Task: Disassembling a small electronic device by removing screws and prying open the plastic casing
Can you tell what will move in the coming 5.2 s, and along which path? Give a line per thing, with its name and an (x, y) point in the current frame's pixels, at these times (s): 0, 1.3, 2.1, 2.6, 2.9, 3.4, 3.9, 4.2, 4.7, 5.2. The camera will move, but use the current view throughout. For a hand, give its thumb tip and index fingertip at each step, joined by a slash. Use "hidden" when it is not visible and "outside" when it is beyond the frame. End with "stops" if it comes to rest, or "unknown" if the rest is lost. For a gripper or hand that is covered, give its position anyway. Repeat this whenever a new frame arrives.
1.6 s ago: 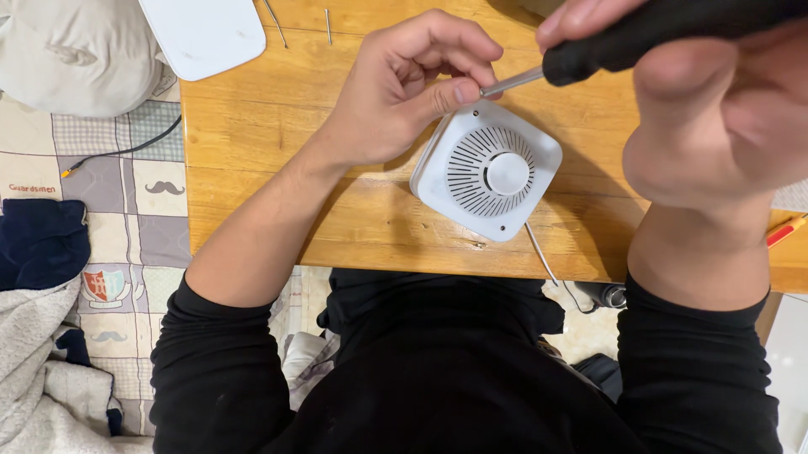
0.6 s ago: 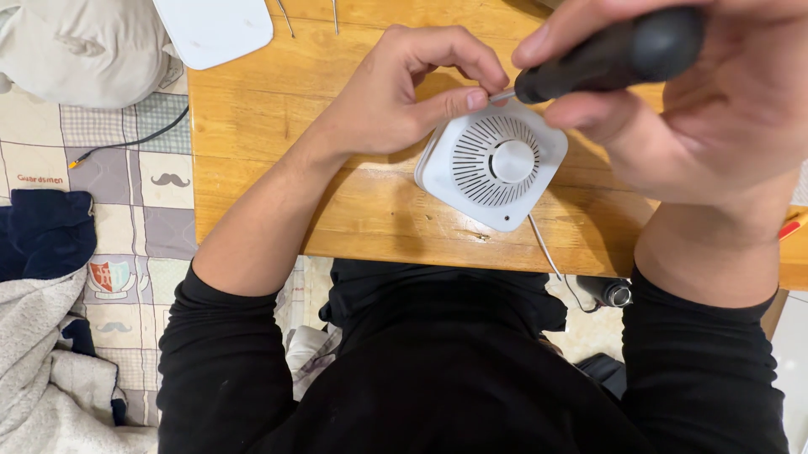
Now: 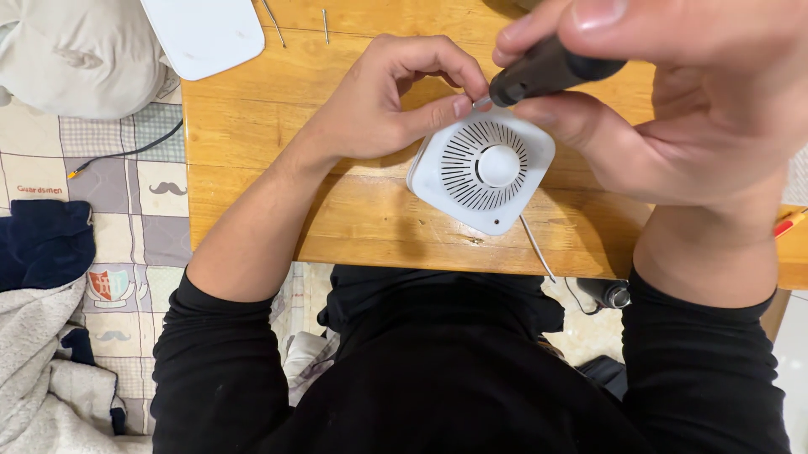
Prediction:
black-handled screwdriver: (545, 69) (533, 64) (527, 73) (533, 64) (536, 59) (543, 50) (536, 61) (538, 58) (544, 63) (545, 48)
right hand: (524, 104)/(586, 22) (516, 101)/(568, 12) (489, 117)/(559, 27) unknown

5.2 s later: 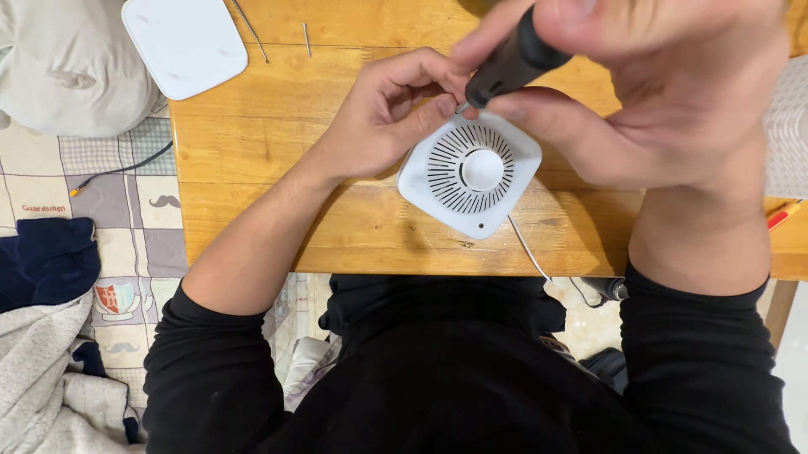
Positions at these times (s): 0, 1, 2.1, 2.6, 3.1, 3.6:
black-handled screwdriver: (508, 66) (513, 64) (509, 69) (503, 71) (519, 50) (509, 56)
right hand: (472, 116)/(528, 16) (479, 115)/(538, 23) (478, 110)/(542, 25) (467, 111)/(531, 27) (488, 88)/(578, 25) (492, 86)/(554, 23)

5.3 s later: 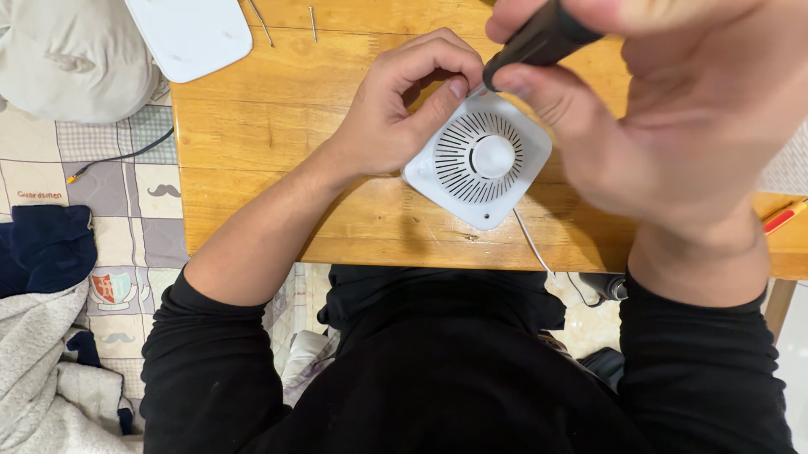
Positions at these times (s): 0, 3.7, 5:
white vented plastic device with cord: (477, 160) (478, 84) (469, 80)
left hand: (468, 82)/(480, 90) (462, 115)/(454, 142) (459, 120)/(441, 150)

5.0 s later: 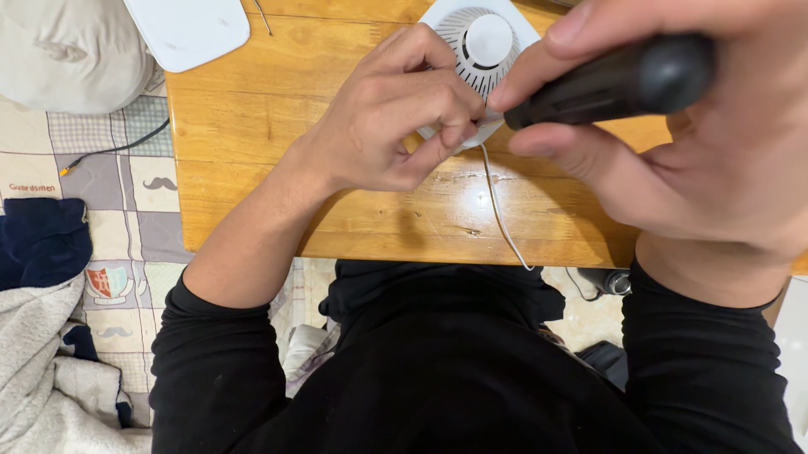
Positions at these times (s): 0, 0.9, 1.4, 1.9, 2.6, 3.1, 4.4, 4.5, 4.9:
black-handled screwdriver: hidden (532, 110) (567, 77) (543, 102) (517, 112) (514, 94) (526, 86) (522, 94) (524, 95)
left hand: (463, 111)/(445, 142) (471, 117)/(430, 135) (466, 119)/(430, 133) (457, 125)/(438, 136) (464, 123)/(440, 135) (468, 120)/(450, 130) (490, 137)/(463, 129) stops

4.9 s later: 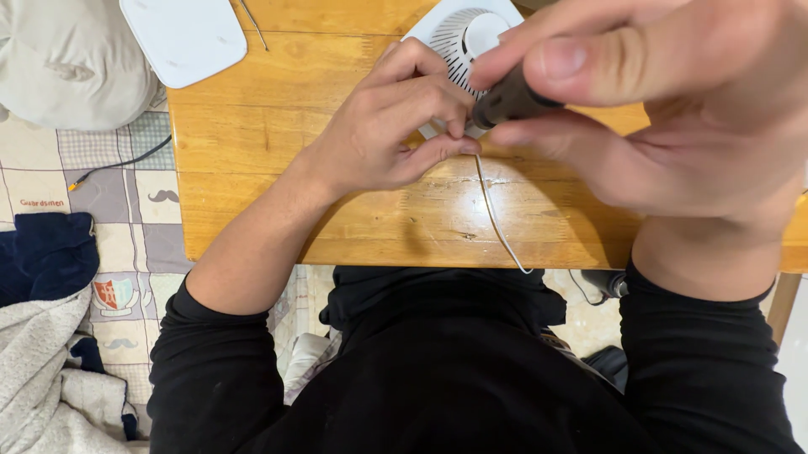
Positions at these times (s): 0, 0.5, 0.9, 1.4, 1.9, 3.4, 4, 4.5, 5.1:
black-handled screwdriver: (508, 98) (499, 112) (511, 94) (506, 94) (510, 85) (518, 77) (499, 98) (497, 104) (518, 80)
left hand: (480, 143)/(455, 132) (474, 139)/(456, 131) (480, 137)/(456, 132) (483, 133)/(455, 135) (480, 137)/(465, 139) (485, 137)/(458, 136) (479, 131)/(460, 137) (482, 137)/(454, 130) (483, 125)/(456, 137)
right hand: (497, 126)/(532, 48) (483, 140)/(515, 76) (487, 122)/(521, 44) (500, 119)/(511, 45) (466, 125)/(502, 47) (488, 101)/(535, 23) (467, 122)/(493, 56) (456, 124)/(494, 77) (476, 90)/(540, 35)

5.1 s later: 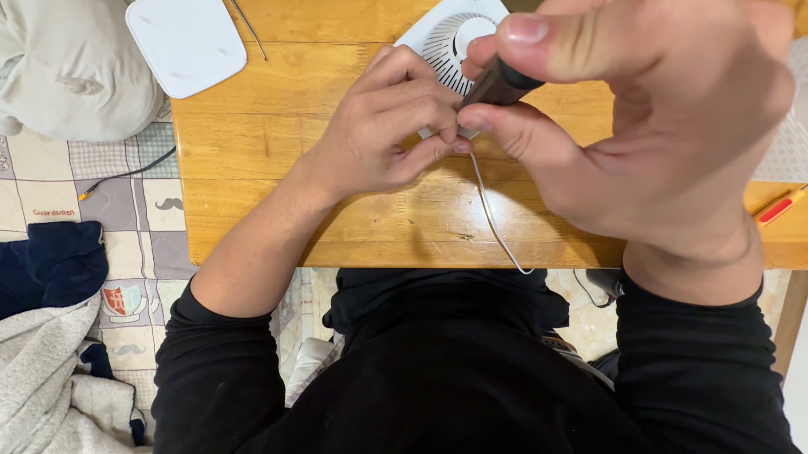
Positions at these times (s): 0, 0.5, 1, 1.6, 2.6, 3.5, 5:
black-handled screwdriver: (497, 84) (494, 86) (487, 105) (496, 93) (531, 41) (372, 88) (330, 62)
white vented plastic device with cord: (462, 73) (464, 73) (460, 72) (464, 72) (524, 90) (509, 89) (509, 89)
left hand: (472, 130)/(447, 141) (466, 132)/(448, 135) (463, 121)/(445, 138) (478, 148)/(445, 126) (483, 136)/(452, 113) (341, 6)/(388, 39) (318, 11)/(304, 19)
right hand: (459, 95)/(516, 42) (436, 111)/(493, 54) (460, 115)/(478, 78) (475, 117)/(515, 56) (487, 58)/(569, 17) (379, 135)/(397, 146) (501, 164)/(474, 11)

